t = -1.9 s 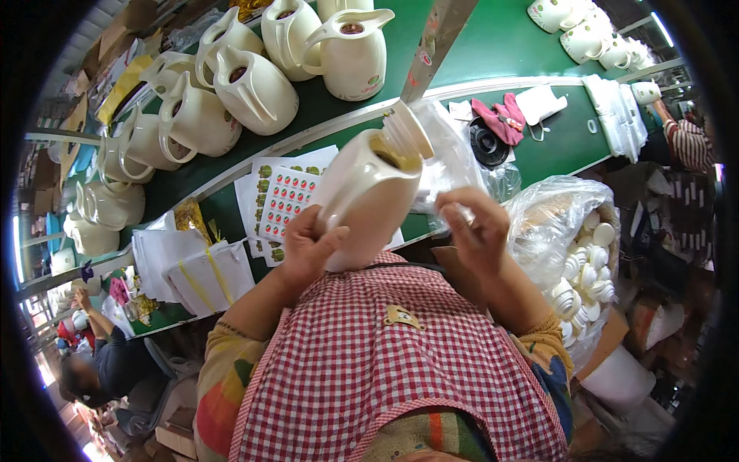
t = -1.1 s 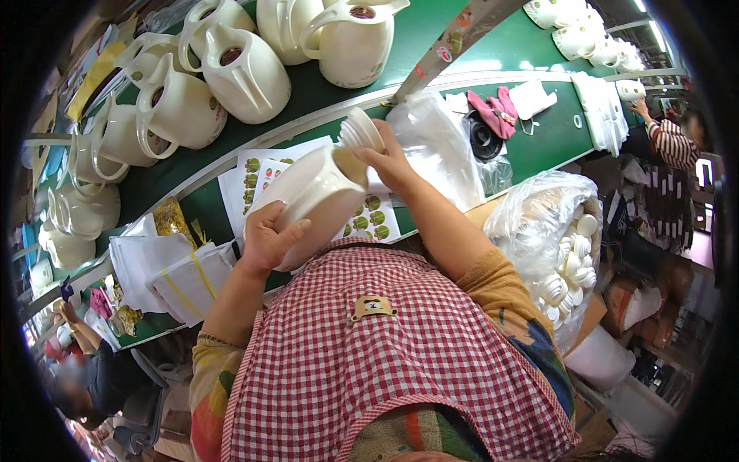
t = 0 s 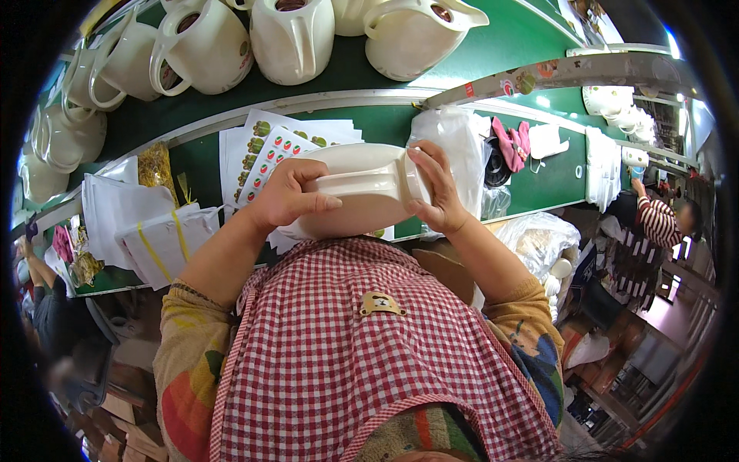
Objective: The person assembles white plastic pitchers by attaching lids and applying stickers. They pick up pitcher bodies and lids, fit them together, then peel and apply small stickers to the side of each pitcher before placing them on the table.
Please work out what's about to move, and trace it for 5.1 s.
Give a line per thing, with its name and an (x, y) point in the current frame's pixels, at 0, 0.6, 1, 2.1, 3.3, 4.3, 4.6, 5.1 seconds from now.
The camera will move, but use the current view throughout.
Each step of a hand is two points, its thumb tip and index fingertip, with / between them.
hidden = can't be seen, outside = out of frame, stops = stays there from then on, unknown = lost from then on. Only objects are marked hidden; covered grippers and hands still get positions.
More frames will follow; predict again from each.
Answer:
white plastic pitcher: (352, 191) (345, 188) (355, 186) (343, 146) (362, 150) (364, 168) (365, 170) (370, 170)
white screw lid: (417, 180) (417, 183) (426, 178) (392, 92) (381, 74) (337, 113) (339, 112) (349, 115)
small red and green sticker: hidden hidden hidden hidden (417, 162) (385, 195) (387, 197) (387, 200)
left hand: (336, 207)/(333, 195) (340, 205)/(337, 194) (364, 210)/(357, 198) (293, 183)/(292, 169) (357, 154)/(363, 146) (369, 140)/(364, 132) (372, 139)/(370, 132) (381, 149)/(377, 142)
right hand: (409, 208)/(409, 154) (410, 208)/(412, 159) (427, 204)/(426, 149) (414, 153)/(414, 144) (417, 161)/(422, 167) (400, 209)/(389, 205) (402, 215)/(387, 207) (387, 247)/(395, 208)

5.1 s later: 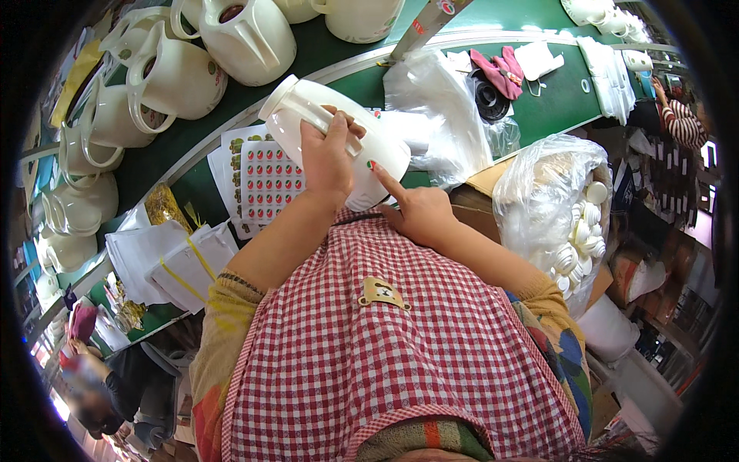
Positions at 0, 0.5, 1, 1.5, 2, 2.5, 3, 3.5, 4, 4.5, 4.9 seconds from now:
white plastic pitcher: (338, 141) (467, 123) outside outside stops
white screw lid: (278, 98) (541, 104) outside outside stops
white screw lid: hidden hidden hidden hidden hidden (543, 209) (541, 203) outside (250, 3) outside outside
white screw lid: hidden hidden hidden hidden hidden hidden hidden hidden hidden (546, 138) (529, 144)
left hand: (341, 116)/(336, 112) (475, 207)/(474, 194) (360, 1)/outside outside (564, 245)/(575, 240) (530, 227)/(544, 218) (536, 219)/(563, 197) outside (262, 19)/outside (519, 141)/(535, 131) (512, 147)/(525, 137)
right hand: (386, 212)/(384, 170) (507, 170)/(503, 162) outside (566, 81)/(566, 70) (555, 230)/(573, 208) (546, 227)/(557, 205) (557, 269)/(559, 237) (558, 258)/(563, 242) (622, 145)/(618, 142) (543, 213)/(559, 192) (537, 219)/(548, 195)

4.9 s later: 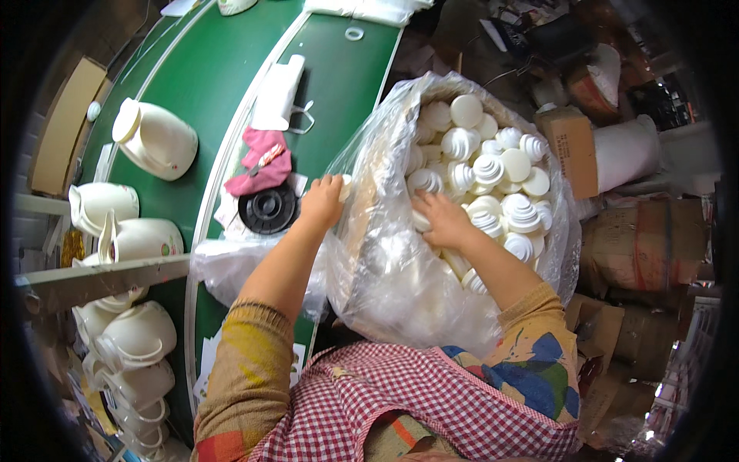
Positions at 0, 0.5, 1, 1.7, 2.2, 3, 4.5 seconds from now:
white screw lid: (342, 187) (199, 356) (75, 286) (79, 270) stops
white screw lid: (424, 216) (278, 262) (93, 257) (100, 241) (106, 228) stops
white screw lid: hidden hidden hidden hidden hidden (432, 208) (62, 196)
white screw lid: hidden hidden hidden hidden hidden (409, 233) (189, 408)
left hand: (339, 203)/(339, 179) (201, 370)/(182, 341) (84, 285)/(70, 278) (148, 329)/(145, 325) (440, 221)/(458, 201) (433, 227)/(433, 194) (191, 445)/(169, 411)
right hand: (429, 230)/(413, 197) (300, 298)/(249, 245) (104, 266)/(82, 246) (250, 294)/(240, 284) (466, 243)/(462, 215) (442, 222)/(432, 194) (58, 199)/(67, 168)

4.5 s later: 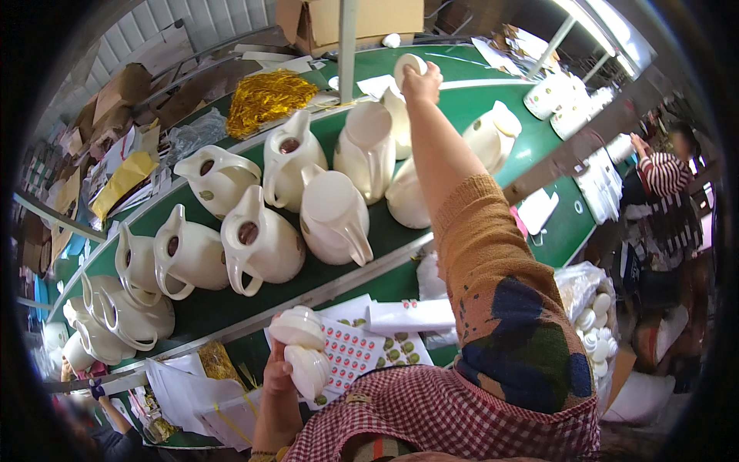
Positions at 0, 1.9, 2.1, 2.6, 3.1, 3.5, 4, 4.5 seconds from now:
white screw lid: (410, 70) (427, 86) stops
white screw lid: (299, 329) (304, 128) stops
white screw lid: (307, 370) hidden hidden hidden hidden (211, 149) stops
white screw lid: hidden hidden hidden (552, 356) (554, 340) (273, 281) (175, 233) (200, 234)
white screw lid: hidden hidden hidden (551, 371) (580, 343) (449, 268) (254, 208) (257, 213)
left hand: (290, 370)/(284, 314) (431, 313)/(445, 310) (554, 335)/(562, 334) (541, 362)/(556, 353) (535, 359)/(557, 327) (273, 289)/(261, 262) (176, 243)/(181, 217) (212, 241)/(196, 214)
right hand: (404, 65)/(428, 64) (584, 353)/(587, 348) (552, 375)/(562, 363) (551, 383)/(554, 371) (582, 353)/(589, 330) (455, 280)/(455, 237) (250, 217)/(253, 182) (336, 302)/(334, 295)

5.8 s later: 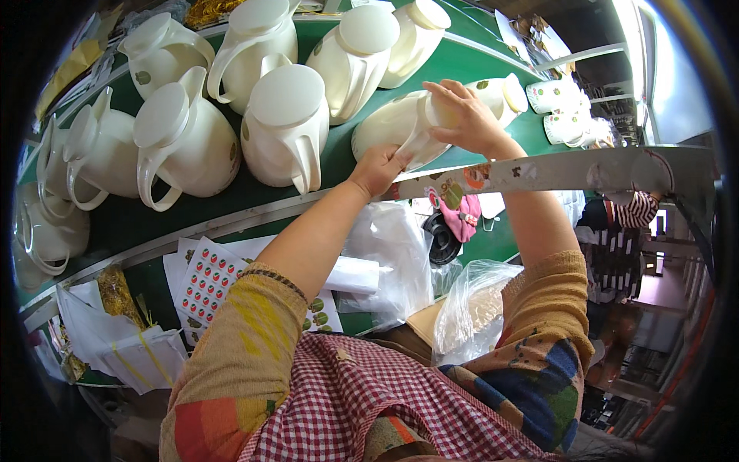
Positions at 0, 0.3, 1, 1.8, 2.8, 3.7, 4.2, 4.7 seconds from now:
white plastic pitcher: (398, 129) (398, 129) (402, 130) (407, 132) (420, 120) (161, 190) (263, 295) (286, 278)
white screw lid: (443, 113) (446, 113) (447, 112) (453, 115) (455, 114) hidden (219, 242) (267, 216)
left hand: (409, 153)/(402, 169) (412, 152)/(404, 168) (415, 153)/(410, 166) (415, 152)/(410, 162) (419, 149)/(419, 143) (76, 350)/(71, 274) (201, 319)/(209, 297) (263, 263)/(265, 257)
right hand: (435, 131)/(428, 85) (432, 127)/(440, 83) (439, 127)/(437, 83) (441, 127)/(445, 83) (445, 124)/(448, 102) (340, 260)/(341, 252) (329, 259)/(333, 246) (331, 258)/(333, 254)

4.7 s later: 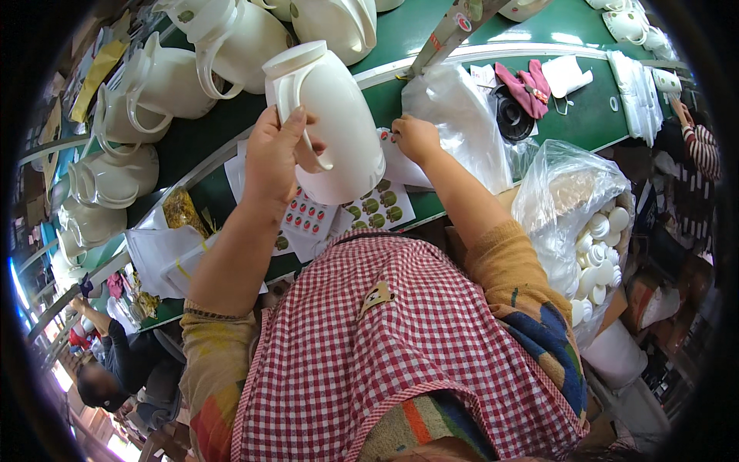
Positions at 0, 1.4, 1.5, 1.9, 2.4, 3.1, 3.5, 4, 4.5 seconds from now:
white plastic pitcher: (329, 127) (331, 121) (332, 120) (332, 119) (356, 124) (548, 47) (541, 7) stops
white screw lid: (294, 59) (271, 78) (271, 78) (274, 78) (380, 74) (596, 30) outside outside outside
small red and green sticker: (394, 137) (359, 152) (359, 153) (363, 153) (373, 225) (544, 72) (535, 23) (538, 21) hidden
left hand: (299, 108)/(306, 109) (317, 78)/(309, 82) (317, 78)/(309, 82) (334, 86)/(323, 86) (401, 195)/(401, 181) (362, 94)/(367, 74) stops
right hand: (396, 139)/(397, 134) (375, 168)/(363, 162) (372, 165)/(361, 164) (366, 164)/(374, 177) (437, 175)/(427, 173) (577, 48)/(576, 53) (560, 1)/(561, 6) outside (536, 10)/(531, 9)

